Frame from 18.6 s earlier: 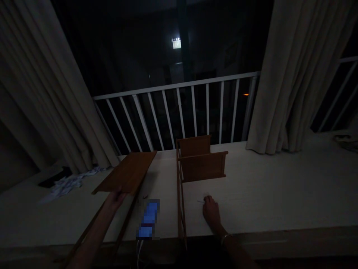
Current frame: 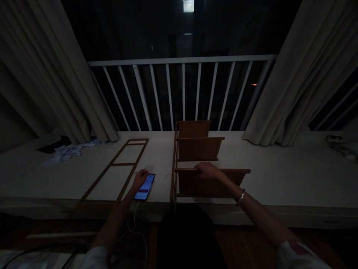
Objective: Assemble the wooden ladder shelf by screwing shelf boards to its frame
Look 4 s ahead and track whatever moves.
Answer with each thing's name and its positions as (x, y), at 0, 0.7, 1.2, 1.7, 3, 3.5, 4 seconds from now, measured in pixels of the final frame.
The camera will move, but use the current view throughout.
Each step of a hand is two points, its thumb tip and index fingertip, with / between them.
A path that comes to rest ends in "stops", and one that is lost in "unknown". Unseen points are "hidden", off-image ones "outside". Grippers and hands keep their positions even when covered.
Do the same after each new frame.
small dark screw: hidden hidden (136, 173) (134, 172) (146, 161) (156, 174) (166, 186)
left hand: (148, 173)/(149, 173) (136, 175)/(136, 174) (137, 174)/(137, 174) (137, 173)/(137, 172) (145, 159)/(145, 159) unknown

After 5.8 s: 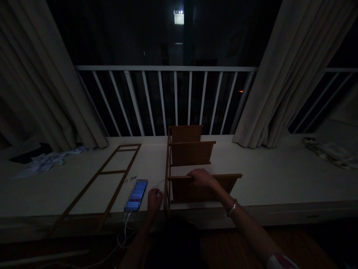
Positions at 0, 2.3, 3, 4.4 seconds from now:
wooden shelf board: (202, 188) (204, 193) stops

